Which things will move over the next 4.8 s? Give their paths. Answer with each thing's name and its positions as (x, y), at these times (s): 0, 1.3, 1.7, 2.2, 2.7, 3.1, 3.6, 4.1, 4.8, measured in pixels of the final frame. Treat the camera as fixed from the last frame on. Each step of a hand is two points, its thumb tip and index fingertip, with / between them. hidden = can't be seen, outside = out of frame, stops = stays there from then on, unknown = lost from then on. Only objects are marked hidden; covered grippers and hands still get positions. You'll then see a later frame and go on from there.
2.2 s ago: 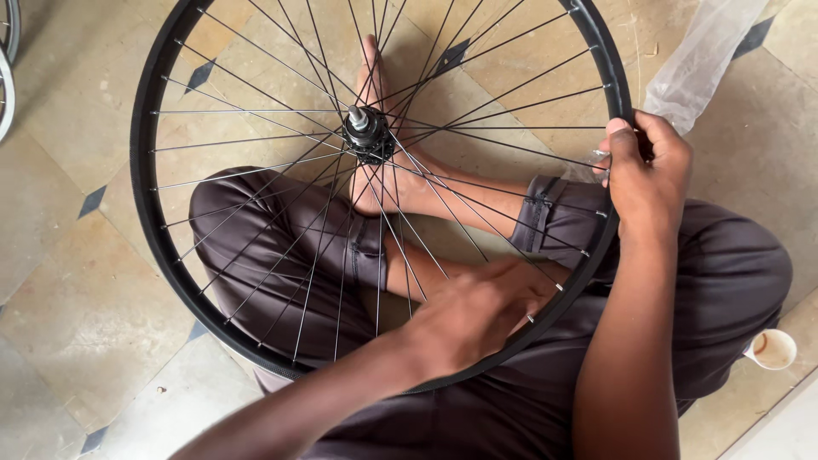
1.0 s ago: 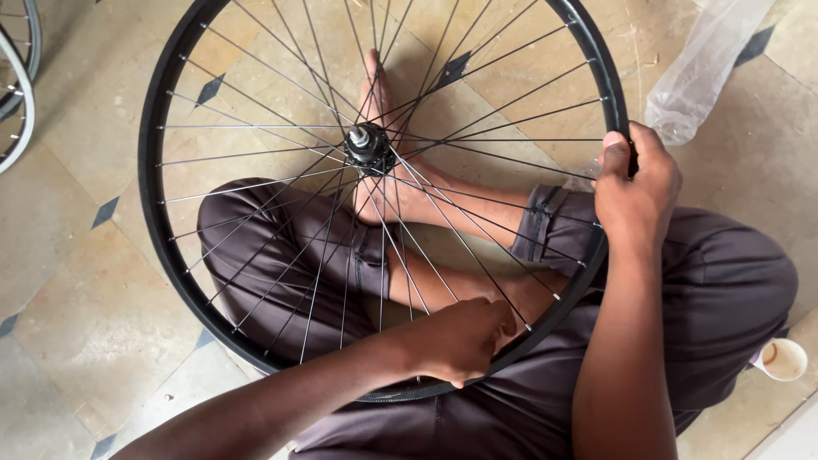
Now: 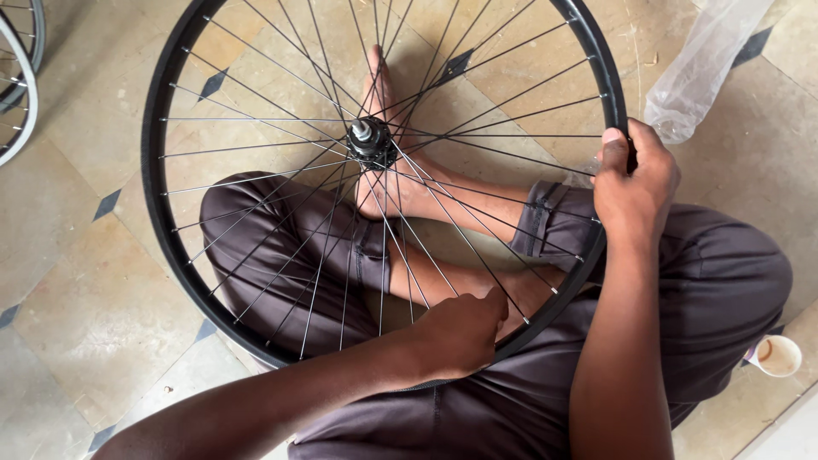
left hand: (483, 333)/(491, 310) (482, 349)/(492, 334) (474, 361)/(504, 341) (479, 360)/(512, 335) (498, 334)/(510, 316) (459, 352)/(477, 350) (487, 348)/(489, 339) (475, 351)/(504, 333) (483, 342)/(505, 327)
right hand: (610, 133)/(610, 128) (620, 135)/(640, 110) (610, 137)/(639, 107) (615, 131)/(623, 112) stops

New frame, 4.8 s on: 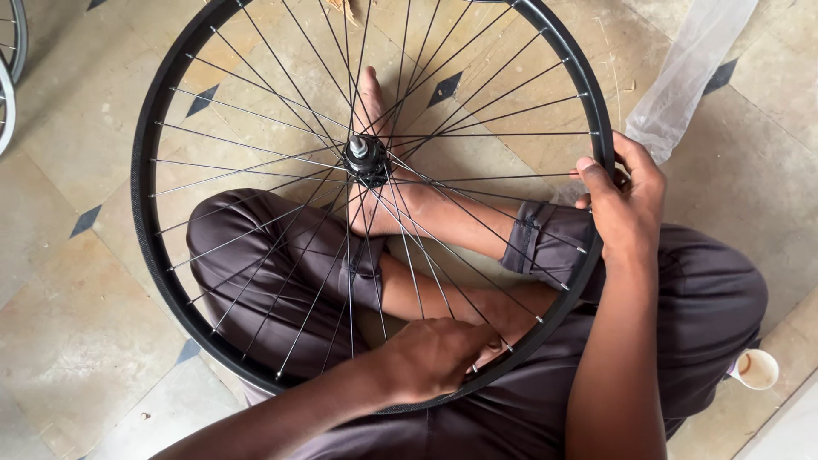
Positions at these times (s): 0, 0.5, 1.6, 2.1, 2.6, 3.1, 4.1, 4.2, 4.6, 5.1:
left hand: (474, 359)/(495, 344) (465, 361)/(481, 352) (440, 375)/(471, 360) (464, 380)/(503, 353) (495, 352)/(510, 332) (480, 377)/(517, 346) (477, 367)/(506, 341) (475, 361)/(519, 338) (455, 352)/(502, 309) (447, 366)/(481, 353)
right hand: (584, 164)/(598, 135) (585, 161)/(596, 134) (593, 158)/(599, 139) (599, 153)/(609, 129) (593, 155)/(601, 133) (598, 153)/(605, 130) (670, 159)/(642, 119) (670, 159)/(642, 123) (629, 153)/(627, 125) (629, 139)/(611, 131)

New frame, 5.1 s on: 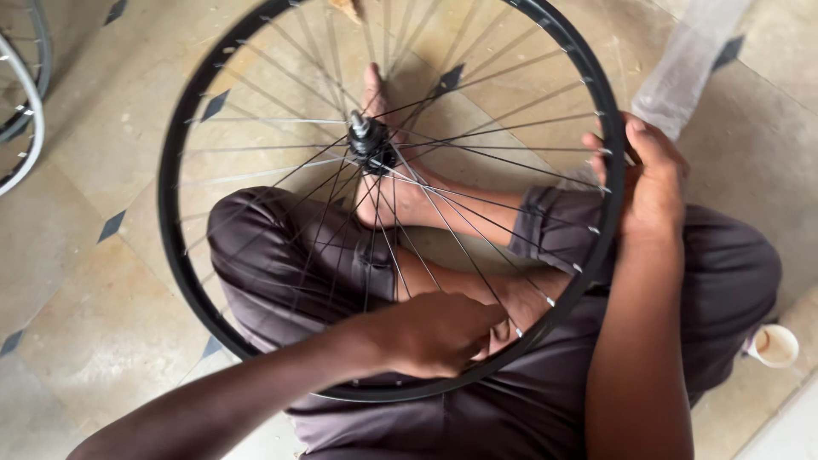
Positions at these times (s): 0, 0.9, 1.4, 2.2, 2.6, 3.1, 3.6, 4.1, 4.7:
left hand: (462, 352)/(496, 339) (520, 335)/(525, 314) (516, 327)/(527, 325) (513, 328)/(532, 331) (512, 315)/(521, 318) (496, 312)/(505, 308) (478, 357)/(490, 329) (483, 349)/(494, 327) (490, 357)/(508, 337)
right hand: (637, 121)/(618, 114) (609, 139)/(607, 114) (608, 138)/(607, 112) (610, 140)/(610, 111) (610, 140)/(610, 109) (596, 145)/(607, 104) stops

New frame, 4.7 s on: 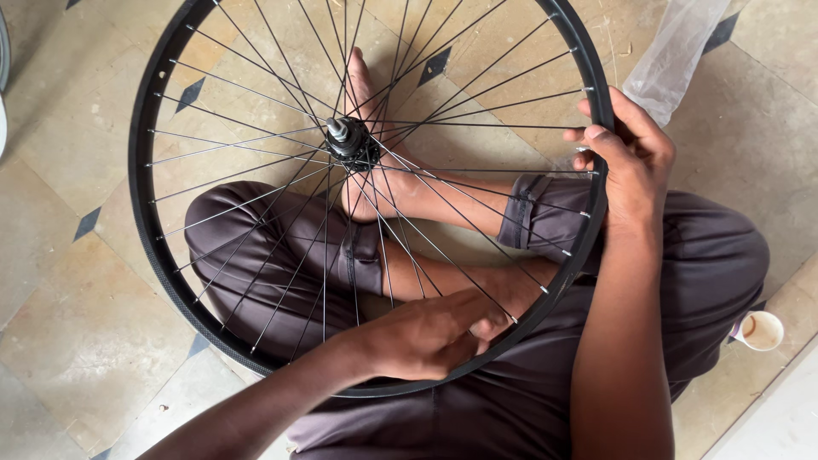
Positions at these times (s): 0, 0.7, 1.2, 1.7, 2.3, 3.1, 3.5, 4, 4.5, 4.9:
left hand: (480, 348)/(498, 328) (476, 349)/(491, 331) (482, 342)/(500, 319) (451, 353)/(474, 350) (483, 341)/(494, 314) (480, 335)/(489, 320) (489, 329)/(502, 320) (478, 333)/(487, 329) (486, 325)/(491, 326) (476, 314)/(480, 321)
right hand: (592, 128)/(604, 89) (592, 128)/(604, 88) (592, 126)/(605, 87) (612, 120)/(611, 87) (612, 116)/(612, 89) (611, 116)/(610, 88) (604, 119)/(607, 87) (597, 119)/(603, 89) stops

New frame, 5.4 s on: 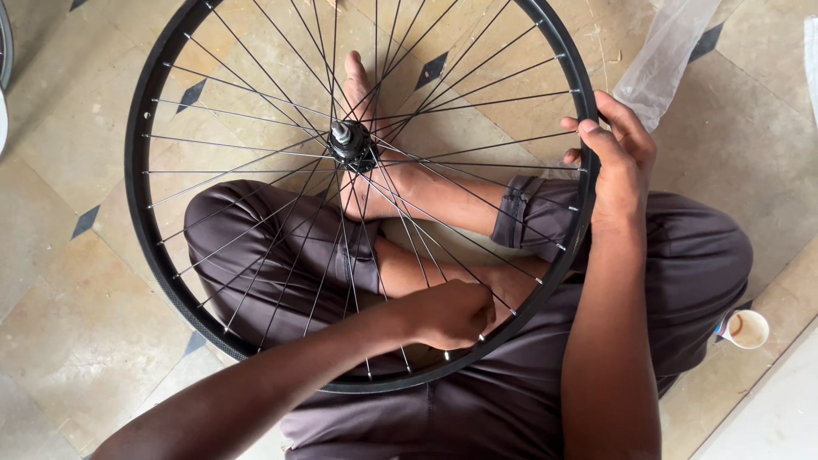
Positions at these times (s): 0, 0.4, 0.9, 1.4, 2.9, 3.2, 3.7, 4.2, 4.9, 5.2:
left hand: (488, 318)/(491, 321) (482, 309)/(490, 309) (460, 333)/(493, 316) (454, 341)/(467, 336) (498, 316)/(517, 295) (494, 311)/(515, 284) (502, 328)/(537, 291) (505, 314)/(527, 297) (498, 320)/(526, 280) (461, 342)/(477, 328)
right hand: (585, 126)/(591, 95) (587, 123)/(591, 94) (582, 128)/(594, 93) (596, 118)/(600, 94) (595, 114)/(589, 94) (590, 119)/(588, 91) (648, 128)/(618, 87) (632, 127)/(615, 92) (610, 133)/(621, 88) (604, 133)/(615, 87)

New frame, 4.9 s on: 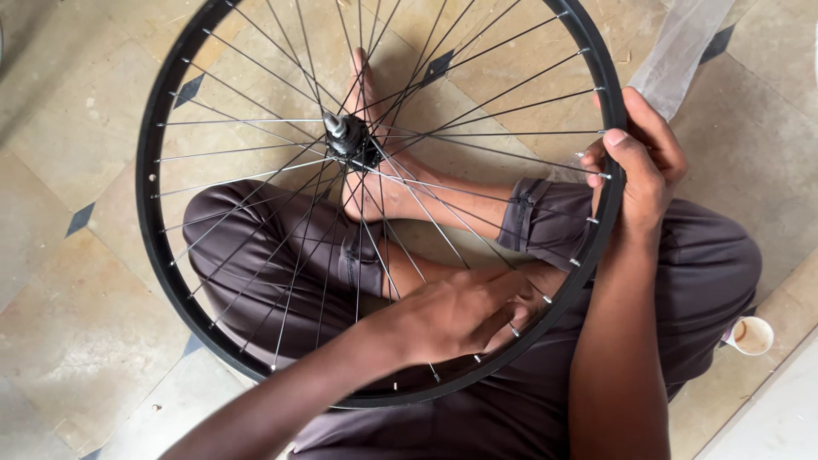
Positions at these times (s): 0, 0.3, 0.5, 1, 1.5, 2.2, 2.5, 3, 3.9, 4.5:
left hand: (502, 324)/(531, 285) (464, 346)/(480, 332) (476, 343)/(500, 333) (484, 342)/(503, 313) (471, 336)/(482, 315) (478, 355)/(501, 332) (460, 357)/(485, 342) (481, 348)/(499, 335) (500, 336)/(515, 321) (511, 325)/(516, 310)
right hand: (617, 136)/(629, 90) (610, 135)/(623, 88) (614, 133)/(629, 84) (608, 138)/(624, 85) (607, 137)/(625, 83) (651, 134)/(628, 82) (649, 133)/(626, 84) (637, 134)/(629, 85) (595, 130)/(603, 88) (601, 134)/(602, 89)

